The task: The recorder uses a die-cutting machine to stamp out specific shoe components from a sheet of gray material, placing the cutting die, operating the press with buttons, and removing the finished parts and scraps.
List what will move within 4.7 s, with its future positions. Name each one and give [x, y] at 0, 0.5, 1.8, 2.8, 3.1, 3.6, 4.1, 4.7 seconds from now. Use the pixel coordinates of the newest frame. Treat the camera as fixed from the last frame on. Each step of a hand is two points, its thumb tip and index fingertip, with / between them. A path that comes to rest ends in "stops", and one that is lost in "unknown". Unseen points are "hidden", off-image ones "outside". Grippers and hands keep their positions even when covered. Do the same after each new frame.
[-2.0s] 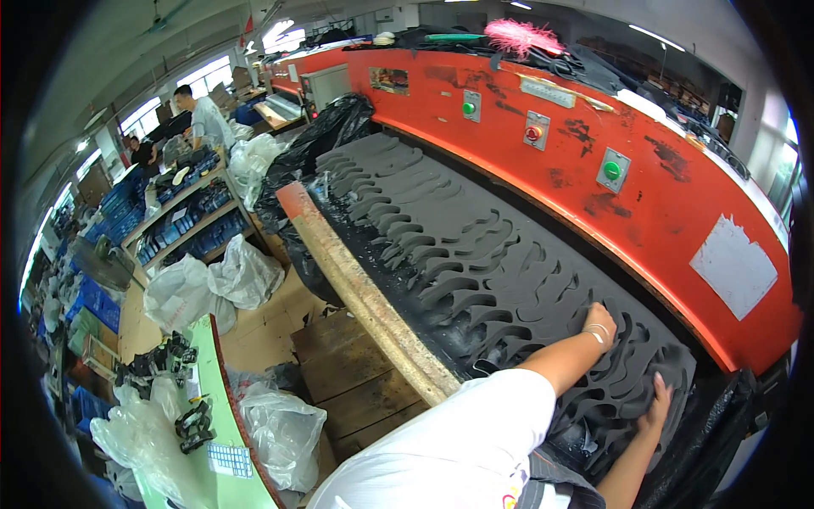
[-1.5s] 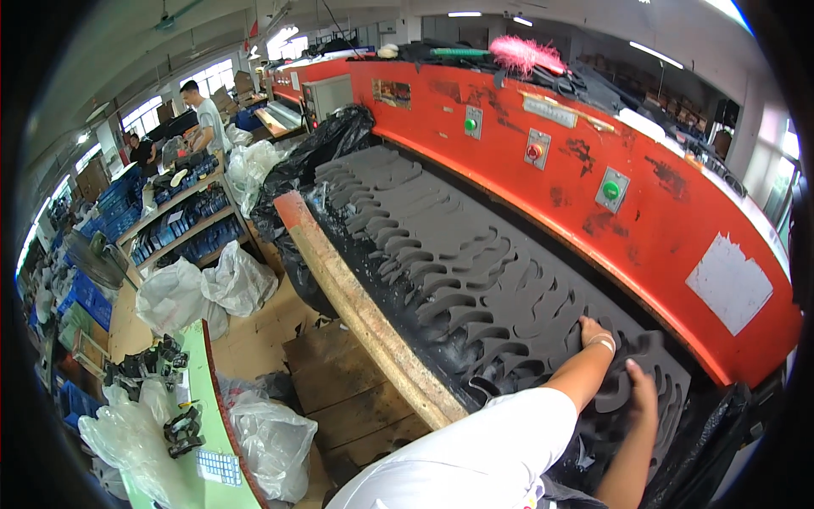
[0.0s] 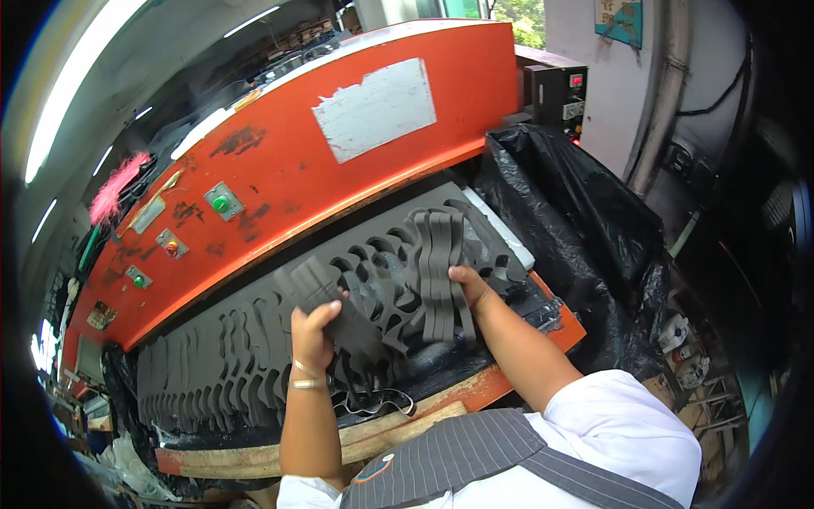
bunch of gray foam pieces: [328, 305] [536, 180] hidden hidden hidden hidden hidden hidden
bunch of gray foam pieces: [440, 274] [593, 229] hidden hidden hidden hidden hidden hidden
bunch of gray foam pieces: hidden hidden hidden [353, 290] [371, 276] [450, 351] [309, 319] [311, 322]
left hand: [335, 306]/[332, 287] [564, 218]/[556, 178] [358, 298]/[354, 296] [253, 329]/[247, 336] [250, 369]/[239, 364] [200, 363]/[204, 356] [272, 313]/[265, 326] [246, 354]/[232, 347]
right hand: [450, 271]/[423, 264] [592, 276]/[590, 224] [500, 168]/[503, 154] [342, 295]/[360, 275] [377, 301]/[374, 261] [471, 379]/[468, 311] [340, 345]/[315, 308] [297, 317]/[311, 301]

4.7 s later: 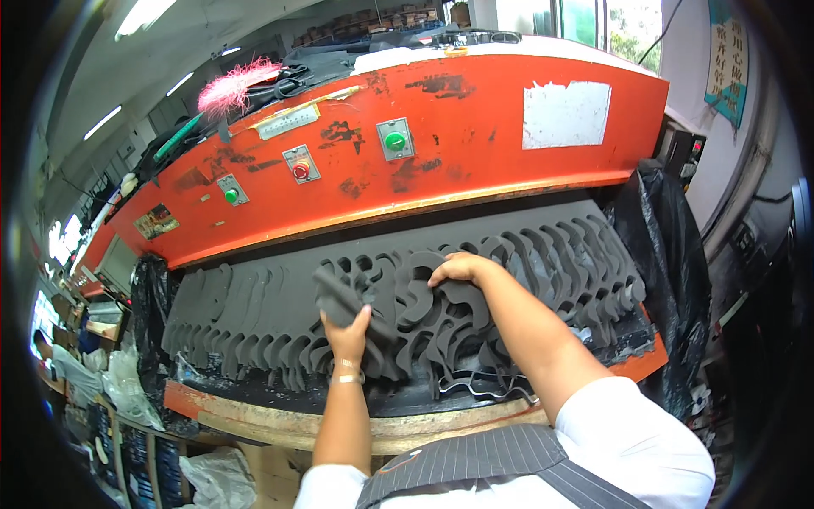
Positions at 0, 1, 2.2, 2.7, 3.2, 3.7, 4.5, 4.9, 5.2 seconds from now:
bunch of gray foam pieces: [439, 293] [506, 292] [413, 303] [438, 299] [678, 252] [670, 293] hidden hidden hidden
left hand: [363, 307]/[343, 295] [406, 288]/[391, 288] [366, 299]/[370, 296] [412, 325]/[417, 287] [640, 319]/[652, 266] [659, 238]/[651, 257] [587, 417]/[593, 407] [378, 489]/[385, 476] outside/[324, 508]
right hand: [432, 284]/[441, 272] [500, 290]/[495, 273] [412, 260]/[413, 271] [449, 296]/[444, 262] [690, 323]/[701, 261] [705, 314]/[691, 308] [590, 223]/[584, 213] [401, 277]/[411, 265] [407, 268]/[420, 248]

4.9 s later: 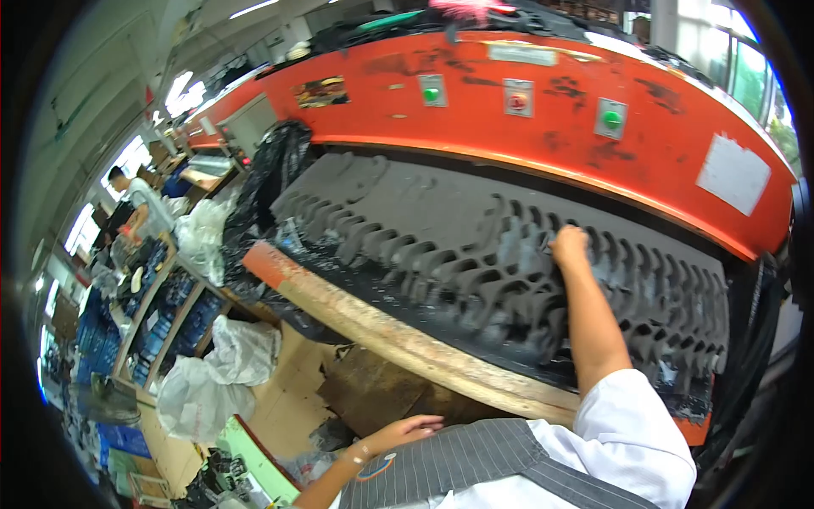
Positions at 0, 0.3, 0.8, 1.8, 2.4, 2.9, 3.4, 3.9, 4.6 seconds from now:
bunch of gray foam pieces: hidden hidden [585, 262] [481, 217] [513, 249] [497, 245] [454, 216] [496, 245] [487, 245]
bunch of gray foam pieces: hidden hidden hidden hidden [298, 170] [330, 168] [344, 171] [333, 177] [322, 173]
left hand: [430, 429]/[441, 419] [340, 431]/[352, 423] [294, 342]/[303, 338] [333, 167]/[328, 169] [303, 168]/[304, 164] [340, 164]/[339, 165] [355, 164]/[352, 164] [337, 167]/[344, 175] [334, 155]/[337, 157]
right hand: [552, 243]/[564, 237] [563, 238]/[581, 225] [594, 235]/[601, 228] [480, 196]/[492, 200] [503, 220]/[513, 233] [496, 228]/[517, 227] [449, 212]/[473, 194] [485, 209]/[518, 222] [494, 219]/[508, 218]

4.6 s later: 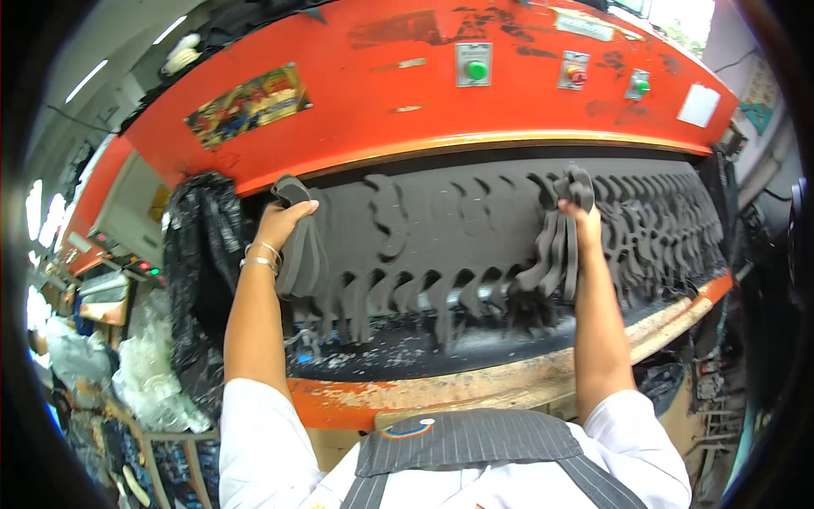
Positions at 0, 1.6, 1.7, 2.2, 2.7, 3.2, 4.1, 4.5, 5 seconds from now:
bunch of gray foam pieces: [562, 235] [628, 350] [662, 419] outside outside outside [738, 299] hidden hidden
bunch of gray foam pieces: [300, 239] [325, 220] [328, 221] [523, 223] [652, 229] [744, 254] hidden hidden hidden
left hand: [312, 203]/[306, 204] [342, 208]/[328, 203] [356, 203]/[342, 190] [478, 185]/[460, 158] [628, 207]/[626, 187] [756, 230]/[749, 232] [699, 333]/[696, 332] [707, 357]/[706, 352] [640, 415]/[639, 414]
right hand: [565, 208]/[567, 200] [622, 324]/[616, 313] [652, 415]/[650, 405] outside outside outside [751, 302]/[747, 295] [684, 328]/[675, 329] [716, 288]/[711, 287]

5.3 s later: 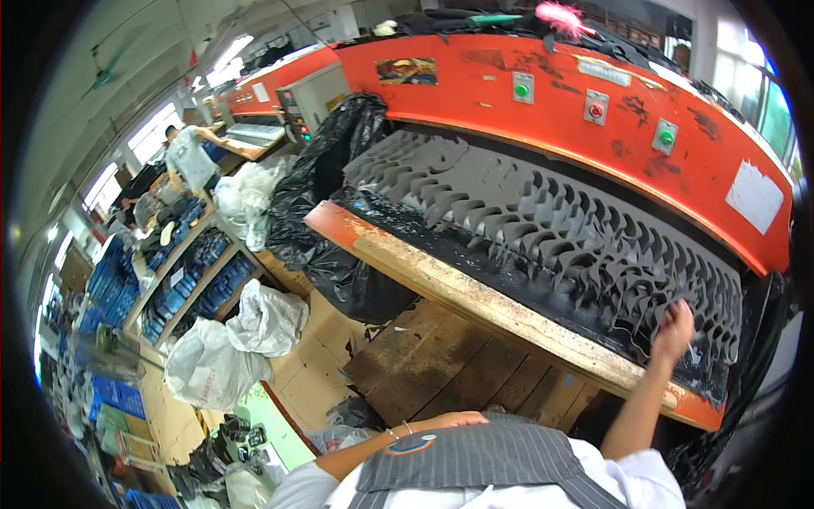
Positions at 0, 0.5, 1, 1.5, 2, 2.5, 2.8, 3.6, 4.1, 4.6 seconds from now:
bunch of gray foam pieces: hidden hidden hidden hidden hidden [549, 194] [514, 209] [515, 173] [521, 188] [529, 187]
left hand: [477, 435]/[477, 437] [442, 357]/[444, 362] [424, 311]/[423, 320] [354, 236]/[359, 242] [225, 203]/[243, 172] [249, 189]/[270, 172] [402, 146]/[409, 146] [457, 163]/[454, 165] [456, 165]/[449, 166] [373, 188]/[365, 179]
right hand: [682, 306]/[680, 300] [515, 174]/[525, 164] [514, 187]/[537, 170] [532, 196]/[554, 196] [544, 180]/[546, 192] [538, 188]/[552, 196] [501, 215]/[520, 206] [506, 168]/[517, 172] [518, 179]/[546, 179] [509, 175]/[515, 183]

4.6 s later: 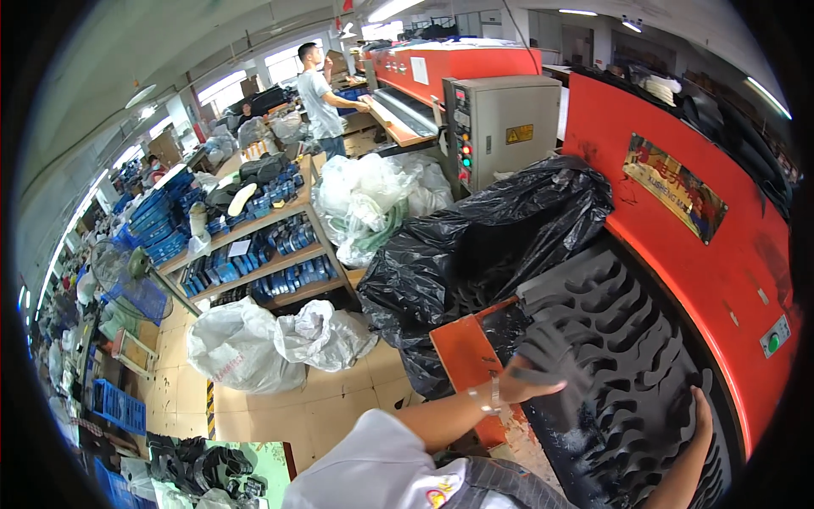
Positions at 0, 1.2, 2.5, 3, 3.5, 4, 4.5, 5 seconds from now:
bunch of gray foam pieces: [691, 405] outside [501, 403] [562, 438] [529, 438] [493, 393] [495, 367] [487, 364]
bunch of gray foam pieces: hidden hidden hidden hidden hidden [666, 377] [680, 375] [647, 508]
left hand: [563, 379]/[563, 368] outside [503, 407]/[520, 338] [536, 459]/[600, 389] [529, 455]/[563, 434] [504, 392]/[513, 374] [525, 379]/[531, 357] [526, 380]/[535, 355]
right hand: [685, 380]/[681, 385] outside [675, 390]/[691, 384] [578, 469]/[615, 407] [549, 443]/[537, 394] [655, 344]/[667, 346] [684, 353]/[672, 362] outside/[687, 470]

